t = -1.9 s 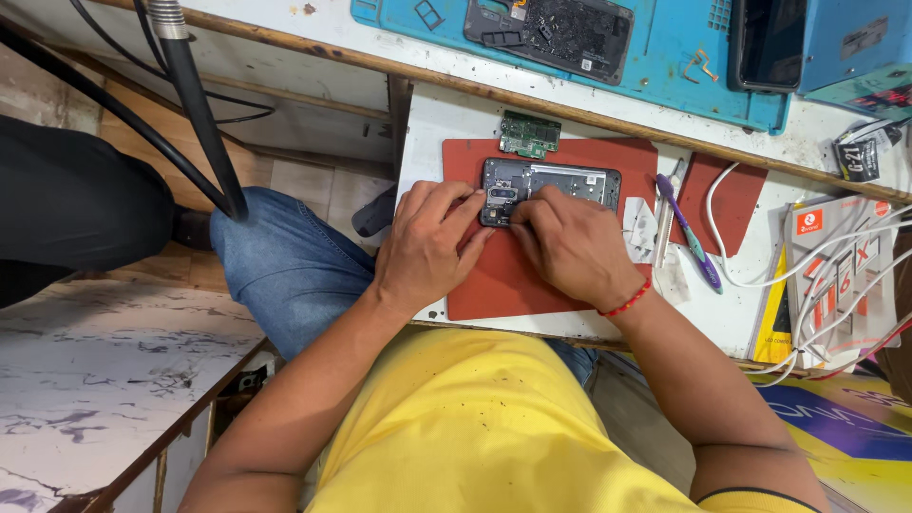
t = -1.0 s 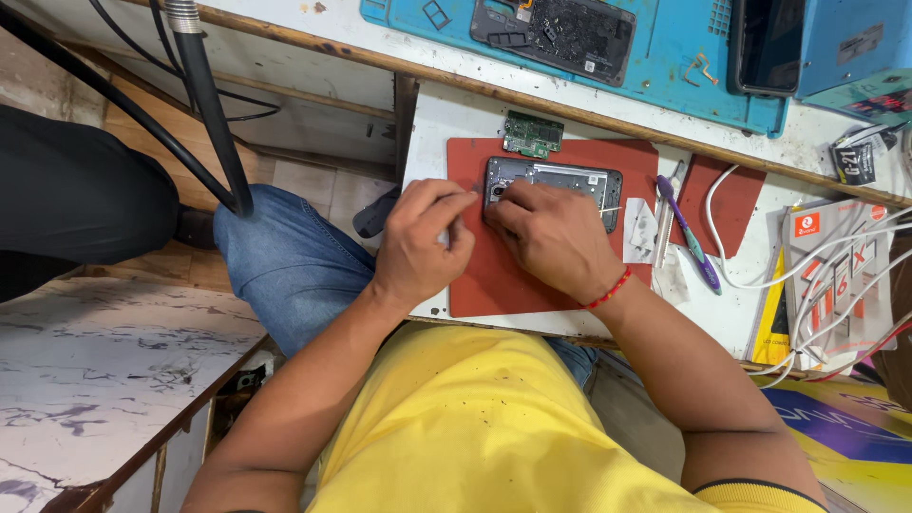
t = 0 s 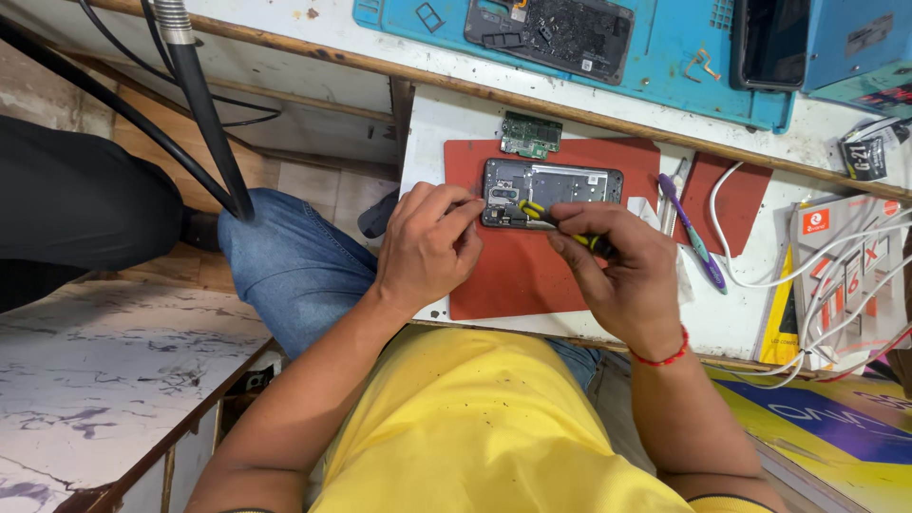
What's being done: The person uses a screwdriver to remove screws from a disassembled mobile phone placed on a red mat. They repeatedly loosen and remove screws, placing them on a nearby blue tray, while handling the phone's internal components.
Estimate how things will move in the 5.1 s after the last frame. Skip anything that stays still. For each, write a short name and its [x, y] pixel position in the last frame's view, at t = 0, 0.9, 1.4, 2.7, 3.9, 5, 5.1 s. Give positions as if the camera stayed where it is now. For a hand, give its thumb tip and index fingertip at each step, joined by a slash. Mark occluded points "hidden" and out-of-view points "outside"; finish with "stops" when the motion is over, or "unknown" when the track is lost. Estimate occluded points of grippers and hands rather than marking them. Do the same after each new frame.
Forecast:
yellow and black screwdriver: [561, 225] [543, 229] [526, 211] [508, 217] hidden hidden hidden
right hand: [561, 239]/[571, 232] [538, 235]/[542, 230] [513, 233]/[522, 194] [517, 236]/[510, 214] [566, 50]/[572, 44] stops

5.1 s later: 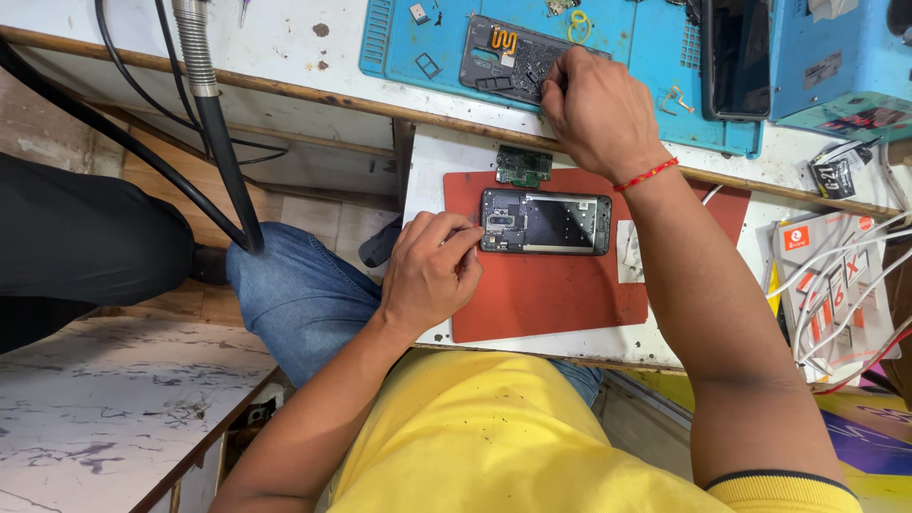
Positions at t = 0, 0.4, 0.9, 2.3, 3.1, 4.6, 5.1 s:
yellow and black screwdriver: hidden hidden hidden [672, 255] [686, 208] [668, 190] [667, 193]
right hand: [553, 84]/[561, 82] [554, 85]/[561, 84] [623, 206]/[628, 203] [649, 261]/[704, 251] [660, 209]/[716, 210] [649, 196]/[668, 170] [647, 196]/[676, 170]

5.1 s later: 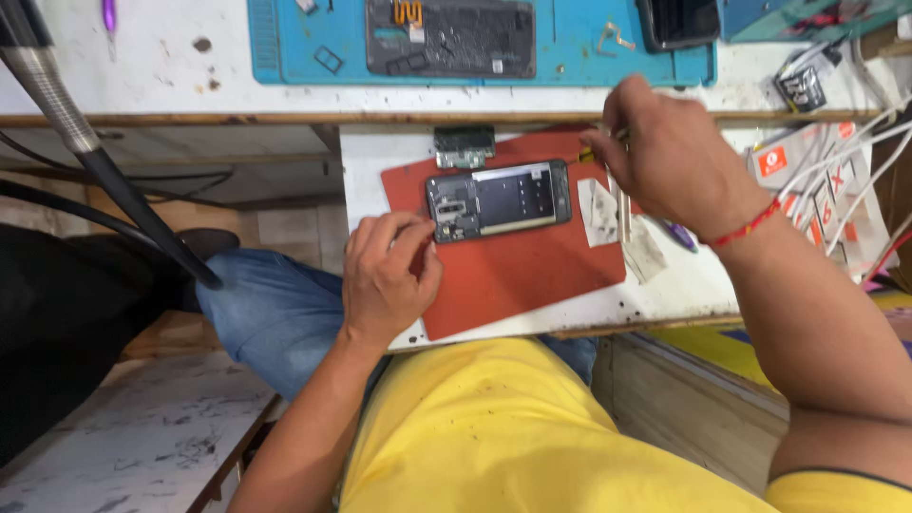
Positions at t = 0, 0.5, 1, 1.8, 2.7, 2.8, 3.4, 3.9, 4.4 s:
yellow and black screwdriver: [610, 143] [630, 102] hidden hidden hidden hidden hidden hidden hidden
right hand: [589, 150]/[614, 116] [616, 84]/[656, 64] [466, 25]/[468, 17] [461, 38]/[465, 39] [481, 9]/[482, 9] [477, 10]/[481, 11] [570, 184]/[578, 174] [566, 188]/[570, 182] [575, 193]/[561, 182]

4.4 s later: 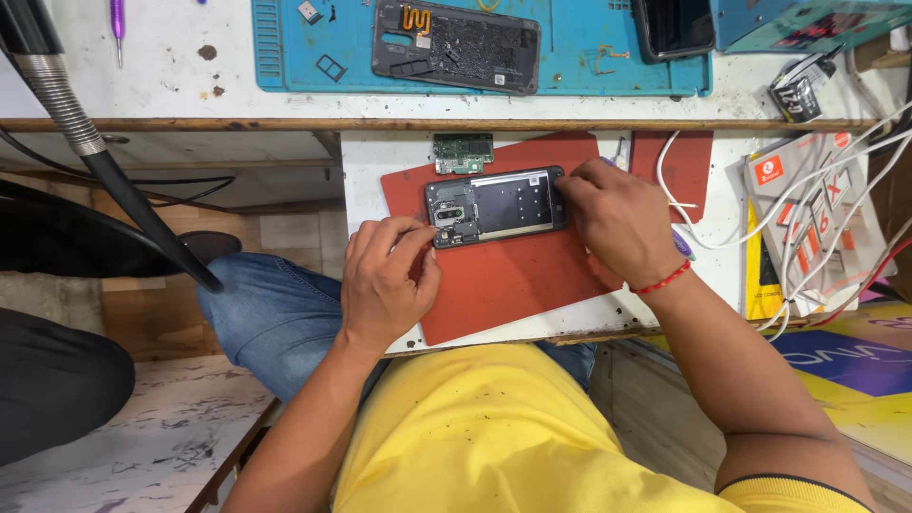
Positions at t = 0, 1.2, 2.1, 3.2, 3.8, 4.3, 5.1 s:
yellow and black screwdriver: hidden [635, 172] [613, 188] [599, 170] [598, 165] [628, 49] hidden
right hand: [574, 196]/[561, 185] [632, 159]/[672, 163] [620, 187]/[637, 178] [589, 179]/[592, 159] [584, 172]/[600, 157] [588, 59]/[589, 44] [459, 49]/[460, 41]

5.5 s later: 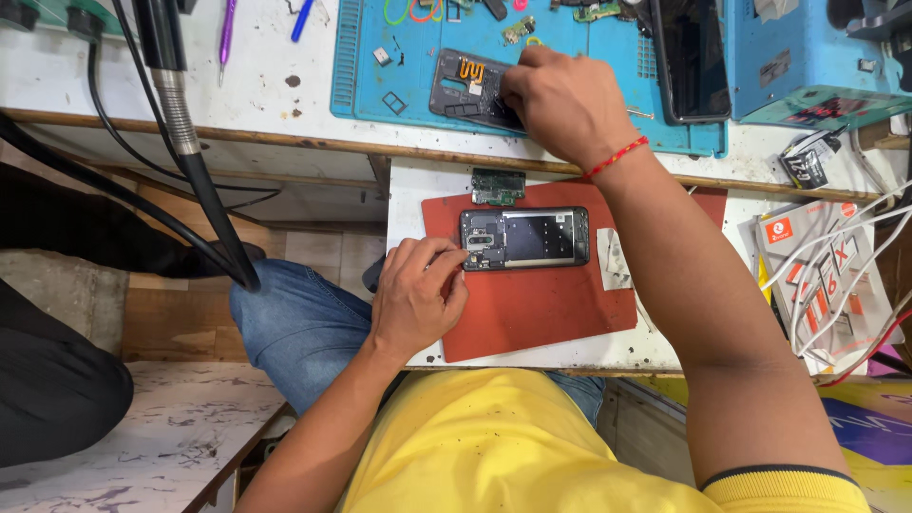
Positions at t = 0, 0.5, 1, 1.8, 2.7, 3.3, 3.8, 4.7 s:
yellow and black screwdriver: hidden hidden hidden hidden hidden hidden [652, 273] [649, 243]
dark phone back cover with orange flex cable: [502, 94] [504, 92] [528, 114] [532, 102] [530, 110] stops
right hand: [514, 97]/[517, 99] [513, 84]/[525, 80] [571, 119]/[578, 113] [595, 125]/[600, 122] [582, 238]/[585, 235] [587, 263]/[573, 243] [655, 244]/[657, 227] [619, 239]/[681, 243]

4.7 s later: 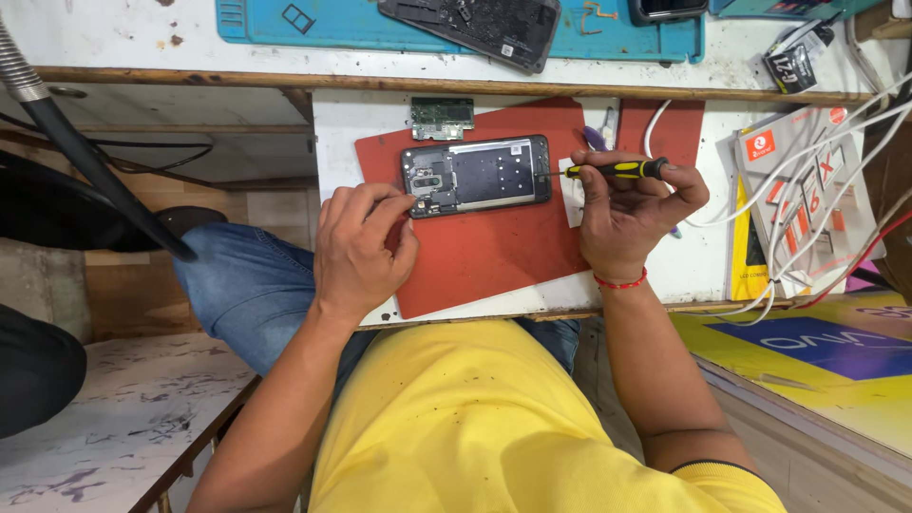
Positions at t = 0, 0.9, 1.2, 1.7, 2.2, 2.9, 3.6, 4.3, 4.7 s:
yellow and black screwdriver: [618, 170] [602, 173] [589, 165] [566, 165] [595, 147] [590, 153] [638, 102] hidden hidden
right hand: [587, 169]/[653, 166] [570, 174]/[628, 169] [545, 166]/[592, 142] [567, 170]/[565, 153] [576, 155]/[592, 136] [580, 160]/[592, 141] [604, 90]/[644, 54] [478, 3]/outside outside

